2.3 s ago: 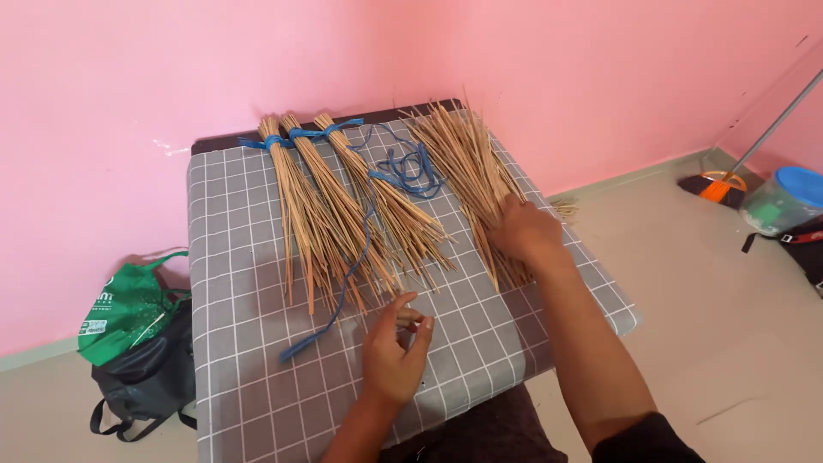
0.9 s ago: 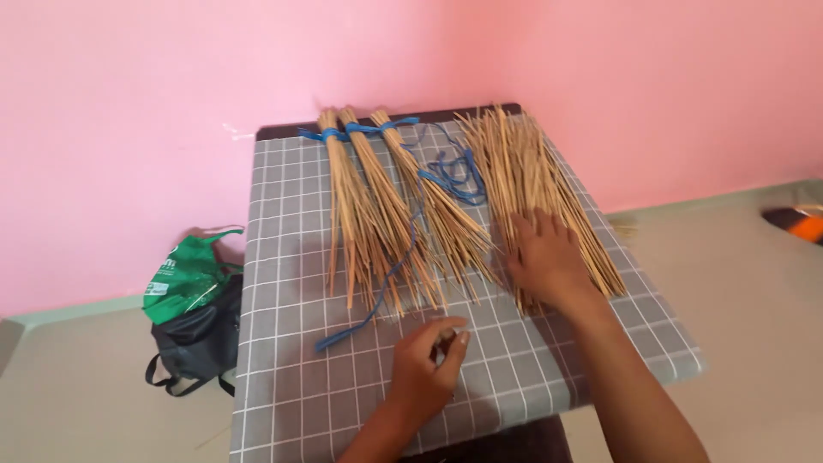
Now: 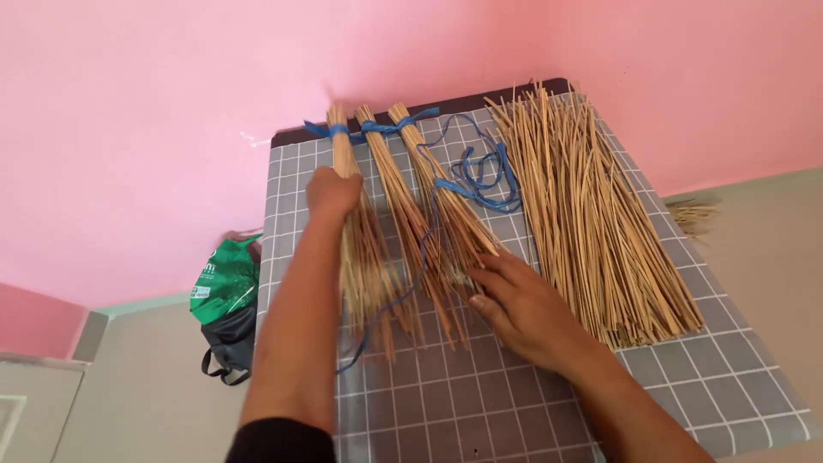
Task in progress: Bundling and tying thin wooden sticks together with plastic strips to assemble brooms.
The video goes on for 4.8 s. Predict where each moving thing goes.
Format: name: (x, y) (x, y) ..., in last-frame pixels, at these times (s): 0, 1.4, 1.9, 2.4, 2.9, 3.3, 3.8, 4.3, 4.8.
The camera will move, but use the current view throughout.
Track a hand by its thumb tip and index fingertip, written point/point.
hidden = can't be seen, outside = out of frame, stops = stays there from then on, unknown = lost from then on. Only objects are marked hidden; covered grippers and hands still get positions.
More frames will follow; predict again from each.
thick bundle of wooden sticks: (352, 219) (395, 366) (420, 371) (406, 363) (408, 368) (399, 365) (401, 368) (395, 370) (400, 383)
blue plastic strip: (337, 130) (463, 285) (440, 299) (407, 275) (409, 281) (400, 280) (402, 282) (404, 280) (428, 294)
left hand: (355, 178)/(336, 178) (399, 406)/(388, 292) (455, 317)/(455, 310) (418, 285)/(423, 258) (428, 292)/(424, 259) (415, 289)/(414, 255) (421, 295)/(422, 268) (415, 290)/(426, 270) (448, 332)/(456, 318)
right hand: (474, 299)/(470, 273) (510, 250)/(510, 208) (463, 266)/(463, 222) (437, 280)/(434, 267) (436, 278)/(431, 269) (441, 285)/(436, 261) (434, 283)/(431, 258) (443, 275)/(443, 271) (489, 249)/(476, 222)

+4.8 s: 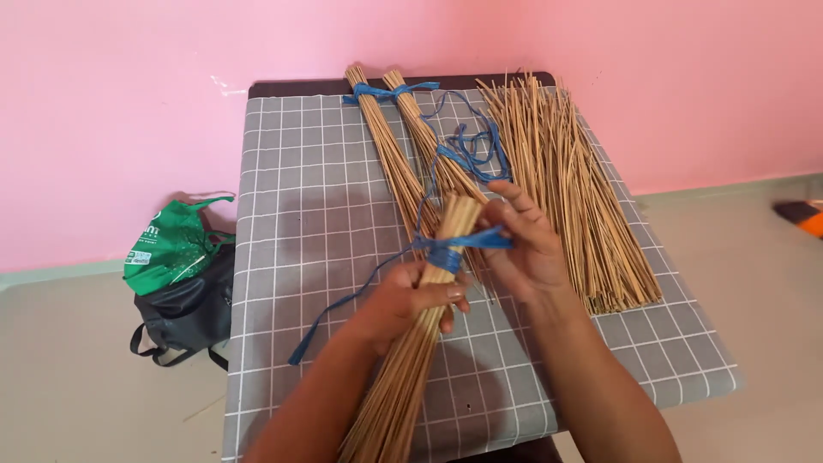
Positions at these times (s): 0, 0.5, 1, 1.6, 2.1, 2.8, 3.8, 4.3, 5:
thick bundle of wooden sticks: (414, 337) (384, 322) (394, 316) (405, 316) (399, 320) (399, 315) (380, 313) (395, 325) (396, 114)
blue plastic strip: (446, 251) (378, 225) (393, 220) (409, 227) (407, 222) (387, 212) (468, 45) (632, 305) (632, 305)
left hand: (460, 289)/(462, 279) (408, 245)/(414, 247) (421, 249)/(423, 254) (435, 275)/(436, 270) (419, 268)/(421, 264) (421, 267)/(421, 259) (409, 276)/(407, 263) (420, 275)/(429, 266) (129, 305)/(149, 225)
right hand: (505, 211)/(491, 187) (515, 197)/(512, 182) (429, 249)/(437, 214) (446, 241)/(438, 217) (508, 241)/(497, 234) (427, 238)/(410, 211) (502, 62)/(517, 66) (437, 224)/(362, 218) (587, 219)/(578, 210)

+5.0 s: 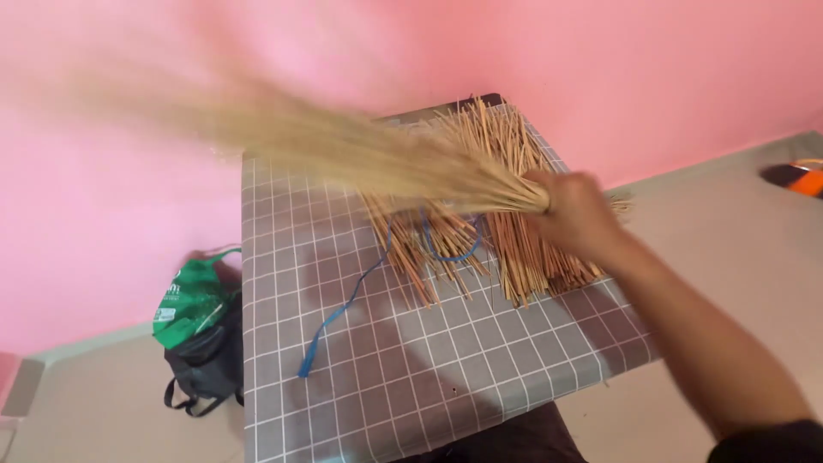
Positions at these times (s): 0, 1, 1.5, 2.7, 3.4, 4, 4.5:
thick bundle of wooden sticks: (354, 152) (391, 182) (529, 156) (498, 187) hidden hidden hidden
bundle of wooden sticks: (392, 238) (392, 238) (392, 238) (392, 238) (392, 238) (392, 238) (364, 212)
blue plastic strip: (453, 251) (453, 251) (453, 251) (453, 251) (453, 251) (469, 179) (486, 196)
long blue plastic strip: (354, 293) (354, 293) (354, 293) (354, 293) (354, 293) (372, 232) (372, 255)
left hand: (162, 328)/(172, 268) (455, 293)/(450, 293) (471, 283)/(439, 241) (473, 276)/(441, 250) (464, 264)/(463, 260) (361, 187)/(351, 179) (365, 180)/(349, 191)
right hand: (525, 208)/(517, 202) (402, 369)/(406, 310) (518, 274)/(541, 221) (505, 232)/(528, 193) (484, 254)/(496, 208) (491, 165)/(503, 158) (382, 233)/(376, 221)

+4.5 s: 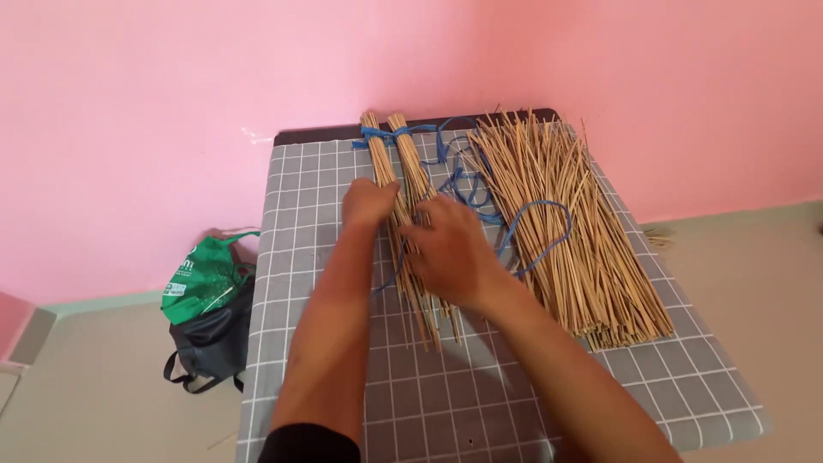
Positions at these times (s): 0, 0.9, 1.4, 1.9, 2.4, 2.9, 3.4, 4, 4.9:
bundle of wooden sticks: (393, 219) (304, 210) (249, 259) (308, 104) (311, 202) (296, 205) (267, 208) (254, 214) (241, 290)
blue plastic strip: (372, 132) (314, 63) (463, 251) (444, 244) (398, 296) (411, 303) (426, 294) (428, 286) (413, 275)
long blue plastic strip: (396, 270) (513, 150) (444, 162) stops
left hand: (399, 184)/(380, 192) (339, 181)/(307, 138) (313, 217)/(317, 225) (369, 267)/(326, 232) (363, 246)/(389, 233) (383, 269)/(396, 247) (404, 274)/(407, 250) (400, 268)/(400, 249) (393, 253)/(372, 253)
right hand: (412, 249)/(407, 234) (561, 184)/(577, 150) (481, 273)/(463, 217) (427, 263)/(438, 239) (411, 304)/(420, 272) (432, 289)/(425, 276) (445, 279)/(434, 272) (448, 274)/(440, 261) (420, 296)/(422, 295)

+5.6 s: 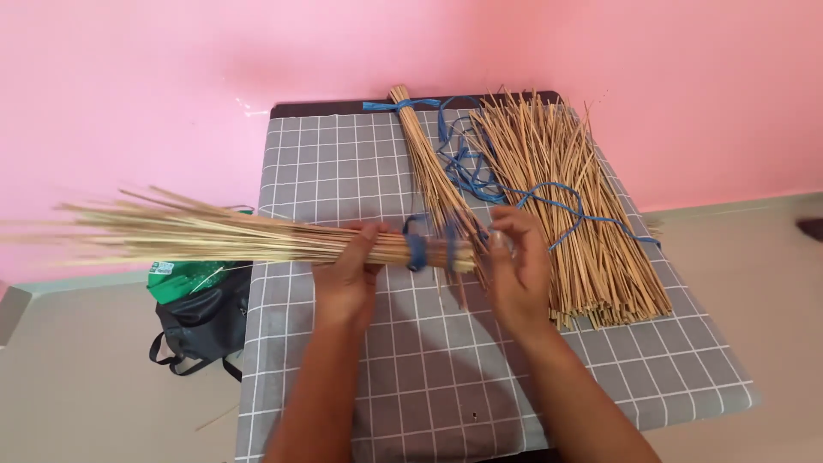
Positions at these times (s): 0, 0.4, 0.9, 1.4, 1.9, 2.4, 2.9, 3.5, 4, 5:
bundle of wooden sticks: (264, 240) (247, 227) (250, 217) (217, 239) (263, 217) (289, 220) (288, 221) (333, 226) (321, 196) (542, 194)
blue plastic strip: (561, 210) (561, 210) (561, 210) (561, 210) (561, 210) (561, 210) (543, 208) (459, 256) (475, 303) (475, 303)
blue plastic strip: (422, 247) (435, 262) (444, 299) (465, 283) (401, 376) stops
left hand: (375, 224)/(363, 224) (409, 237)/(397, 239) (409, 241)/(403, 244) (315, 219)/(306, 224) (393, 244)/(386, 245) (395, 248)/(387, 248) (387, 244)/(378, 243) (413, 273)/(406, 268) (424, 282)/(420, 277) (465, 284)/(447, 252)
right hand: (493, 235)/(491, 229) (419, 296)/(440, 231) (421, 285)/(428, 253) (439, 270)/(453, 250) (409, 327)/(426, 242) (553, 195)/(567, 162) (571, 214)/(575, 181) (437, 295)/(425, 273) (392, 374)/(421, 253) (562, 254)/(597, 212)

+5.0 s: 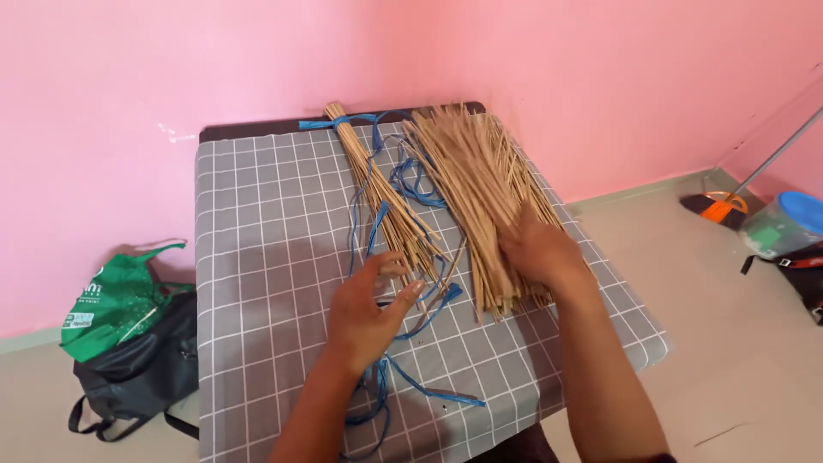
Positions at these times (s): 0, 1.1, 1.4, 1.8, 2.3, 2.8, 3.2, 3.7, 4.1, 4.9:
slim bundle of wooden sticks: (382, 199) (382, 199) (382, 199) (382, 199) (382, 199) (376, 188) (350, 141) outside (517, 166) (312, 279)
blue plastic strip: (431, 302) (431, 302) (431, 302) (431, 302) (431, 302) (360, 259) (366, 257) (361, 279) (382, 308) (382, 308)
left hand: (420, 282)/(400, 256) (419, 289)/(406, 267) (406, 276)/(393, 260) (399, 270)/(388, 258) (341, 249)/(328, 239) (384, 276)/(361, 262) (371, 284)/(366, 286) (356, 273)/(353, 266) (320, 248)/(283, 233) (356, 253)/(357, 230)
right hand: (502, 244)/(526, 204) (441, 262)/(463, 210) (446, 252)/(471, 205) (454, 248)/(467, 206) (392, 193)/(400, 186) (343, 167)/(353, 161) (331, 127)/(333, 110) outside (503, 153)/(512, 140) (385, 242)/(379, 246)

